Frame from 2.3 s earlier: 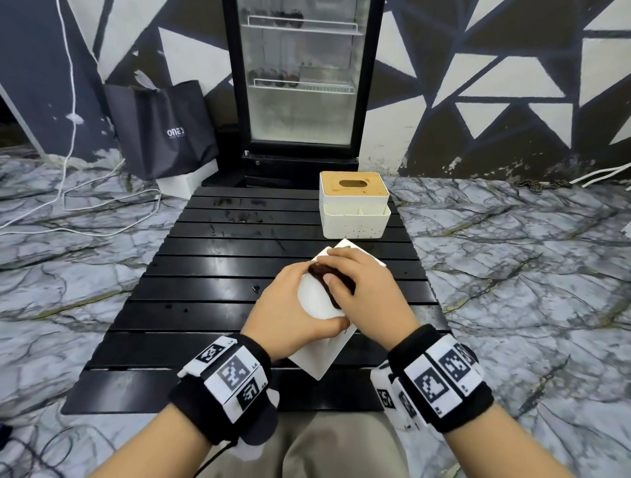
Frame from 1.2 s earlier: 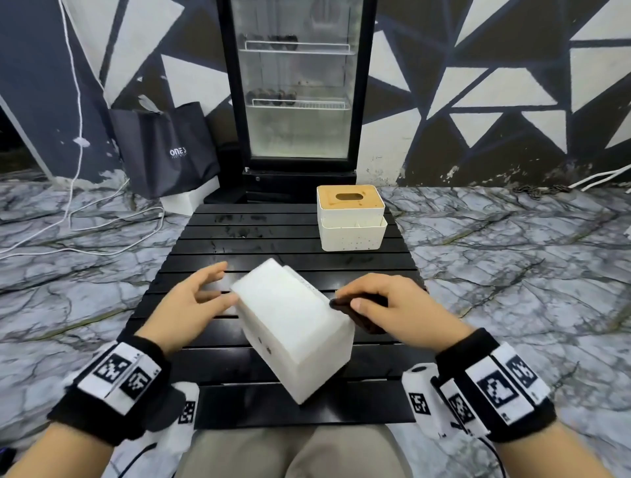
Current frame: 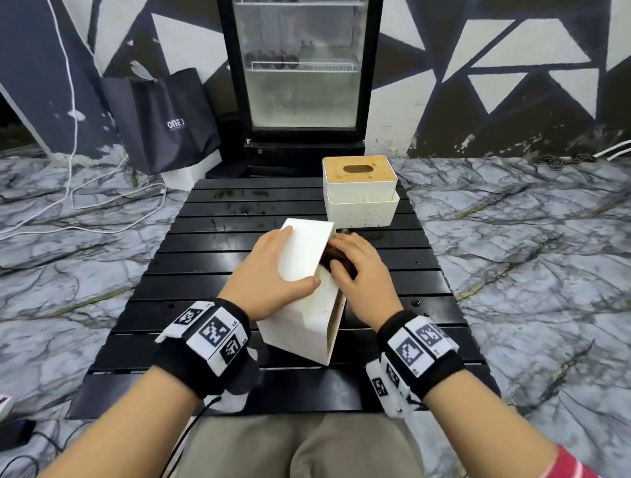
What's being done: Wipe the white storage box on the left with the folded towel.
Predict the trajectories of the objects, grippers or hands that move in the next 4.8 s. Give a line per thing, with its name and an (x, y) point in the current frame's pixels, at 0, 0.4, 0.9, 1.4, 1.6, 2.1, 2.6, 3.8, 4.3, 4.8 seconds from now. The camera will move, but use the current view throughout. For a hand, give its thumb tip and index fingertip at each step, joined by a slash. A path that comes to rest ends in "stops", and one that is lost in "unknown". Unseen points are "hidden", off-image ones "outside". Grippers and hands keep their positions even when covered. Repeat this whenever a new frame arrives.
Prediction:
folded dark brown towel: (338, 262) (335, 269) (333, 266) (335, 253) (340, 268) (332, 305) (330, 302) (333, 308) (341, 313) (377, 343)
left hand: (324, 278)/(299, 226) (322, 276)/(299, 226) (322, 274)/(293, 223) (322, 271)/(299, 232) (323, 269)/(292, 221) (320, 265)/(292, 242) (321, 269)/(295, 244) (322, 270)/(295, 245) (323, 270)/(299, 243) (312, 257)/(292, 233)
right hand: (332, 261)/(327, 239) (329, 273)/(321, 250) (330, 271)/(319, 246) (331, 256)/(320, 234) (341, 275)/(329, 252) (329, 311)/(317, 283) (330, 308)/(313, 281) (334, 311)/(315, 288) (345, 318)/(325, 294) (381, 340)/(364, 326)

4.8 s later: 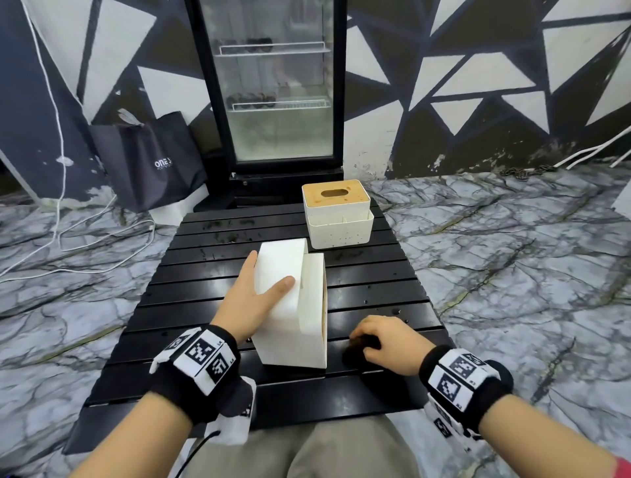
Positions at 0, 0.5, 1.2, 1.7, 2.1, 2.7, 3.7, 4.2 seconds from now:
white storage box with wooden lid: (291, 305) (281, 304) (266, 307) (260, 324) (268, 338) (280, 336) stops
folded dark brown towel: (361, 350) (356, 354) (345, 363) hidden hidden hidden (365, 330) (309, 303)
left hand: (293, 273)/(275, 254) (255, 269)/(267, 256) (237, 290)/(215, 285) (228, 370)/(218, 275) (235, 384)/(223, 330) (255, 386)/(243, 330) (263, 316)/(245, 284) (265, 301)/(243, 284)
right hand: (365, 347)/(349, 336) (296, 328)/(281, 302) (296, 293)/(305, 271) (294, 355)/(310, 273) (312, 370)/(310, 316) (324, 370)/(324, 332) (360, 335)/(346, 319) (305, 306)/(294, 289)

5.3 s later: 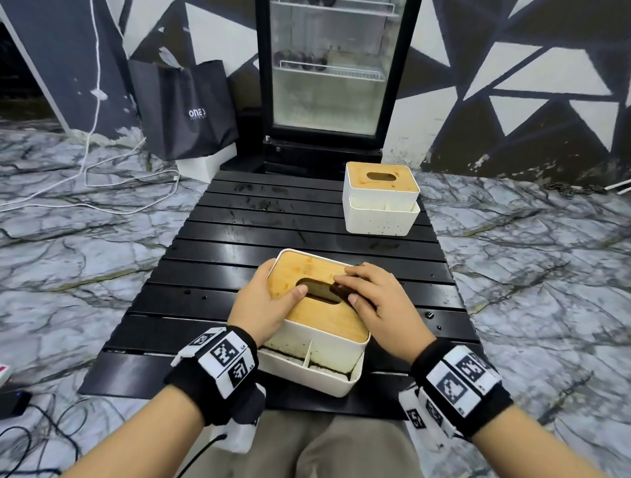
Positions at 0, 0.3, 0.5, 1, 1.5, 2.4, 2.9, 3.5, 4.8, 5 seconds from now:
white storage box with wooden lid: (314, 321) (315, 323) (316, 321) (317, 308) (305, 305) (306, 304) (308, 304) (308, 304) (311, 303) (312, 307)
folded dark brown towel: (343, 292) (339, 314) (344, 287) (353, 290) (334, 321) (329, 278) (331, 281) (316, 323) (343, 317) (325, 349)
left hand: (303, 284)/(284, 259) (305, 286)/(282, 257) (306, 286)/(284, 258) (312, 308)/(288, 256) (295, 277)/(281, 248) (301, 278)/(285, 245) (301, 279)/(284, 245) (302, 280)/(285, 246) (288, 329)/(283, 257) (269, 309)/(279, 260)
right hand: (352, 298)/(332, 281) (351, 312)/(327, 297) (352, 286)/(334, 274) (355, 288)/(345, 271) (332, 316)/(312, 297) (338, 285)/(320, 274) (339, 284)/(319, 275) (328, 324)/(303, 313) (346, 312)/(328, 303) (331, 339)/(307, 331)

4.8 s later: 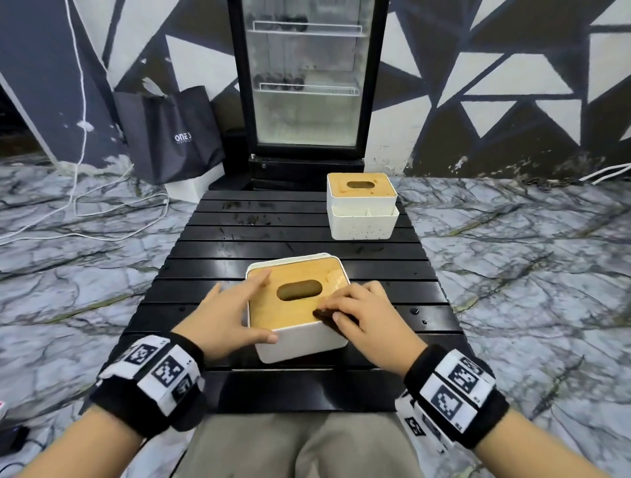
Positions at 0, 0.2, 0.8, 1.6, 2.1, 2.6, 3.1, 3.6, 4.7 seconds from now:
white storage box with wooden lid: (298, 306) (299, 311) (308, 310) (304, 313) (308, 314) (308, 315) (306, 316) (300, 313) (298, 305)
folded dark brown towel: (328, 316) (312, 346) (308, 328) (328, 304) (306, 335) (302, 338) (332, 302) (327, 302) (325, 288)
left hand: (278, 332)/(270, 265) (260, 316)/(265, 269) (292, 276)/(275, 250) (289, 276)/(275, 251) (289, 278)/(277, 253) (289, 279)/(276, 254) (293, 280)/(276, 251) (330, 356)/(308, 282) (314, 326)/(295, 284)
right hand: (330, 312)/(313, 305) (317, 336)/(294, 331) (319, 329)/(300, 319) (337, 303)/(318, 294) (319, 334)/(299, 323) (315, 339)/(294, 328) (341, 299)/(321, 291) (336, 301)/(319, 290) (332, 282)/(319, 273)

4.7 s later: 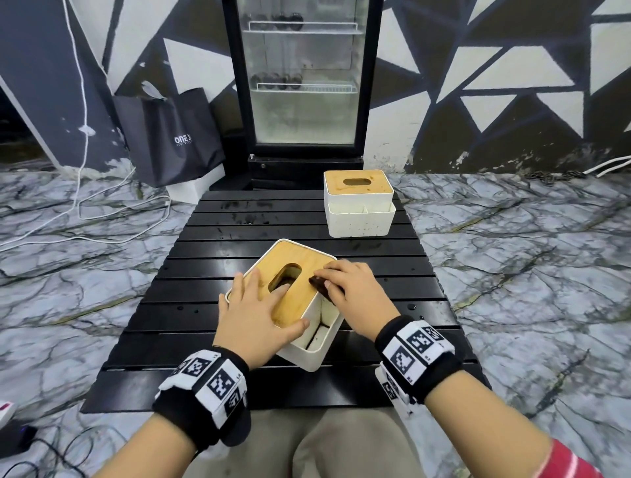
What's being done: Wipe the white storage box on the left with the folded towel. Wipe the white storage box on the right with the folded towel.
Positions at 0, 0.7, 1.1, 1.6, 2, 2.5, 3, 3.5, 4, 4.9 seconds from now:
white storage box with wooden lid: (293, 303) (300, 311) (298, 310) (291, 306) (258, 275) (245, 222) (244, 204) stops
speckled white storage box with wooden lid: (359, 203) (359, 203) (359, 203) (359, 203) (359, 203) (359, 203) (359, 203) (359, 203) (357, 202) (349, 219)
folded dark brown towel: (319, 285) (370, 320) (373, 329) (380, 331) (385, 333) (392, 334) stops
left hand: (308, 322)/(290, 282) (289, 335)/(289, 289) (289, 334)/(289, 284) (306, 374)/(303, 318) (228, 331)/(242, 283) (217, 241)/(225, 214) (216, 220)/(224, 195) (222, 217)/(226, 191) (316, 214)/(317, 186) (324, 233)/(328, 210)
right hand: (327, 279)/(313, 270) (376, 316)/(363, 309) (370, 332)/(362, 306) (338, 319)/(320, 278) (294, 295)/(284, 264) (271, 237)/(265, 212) (266, 217)/(262, 194) (265, 217)/(263, 192) (364, 205)/(369, 186) (372, 234)/(368, 210)

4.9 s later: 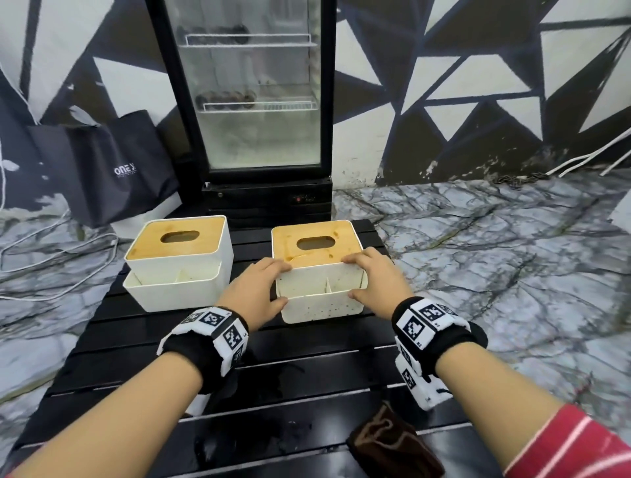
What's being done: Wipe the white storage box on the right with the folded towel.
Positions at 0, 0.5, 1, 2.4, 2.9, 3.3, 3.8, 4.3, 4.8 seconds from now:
speckled white storage box with wooden lid: (318, 270) (281, 354) (250, 448) (241, 439) (244, 398) (233, 409) (202, 414) (215, 406) (217, 410)
folded dark brown towel: (392, 445) (392, 445) (392, 445) (364, 452) (370, 405) (335, 414) (314, 425) (304, 410) (280, 422)
left hand: (287, 299)/(290, 265) (231, 415)/(240, 361) outside (333, 456)/(311, 376) (294, 454)/(233, 349) (295, 459)/(210, 347) (274, 476)/(178, 363) (238, 469)/(144, 333) (249, 474)/(159, 335)
right hand: (349, 294)/(341, 261) (321, 398)/(307, 350) outside/(276, 470) (374, 470)/(347, 453) (362, 433)/(346, 408) (340, 433)/(323, 392) (309, 438)/(296, 401) (298, 432)/(284, 395) (267, 449)/(247, 403)

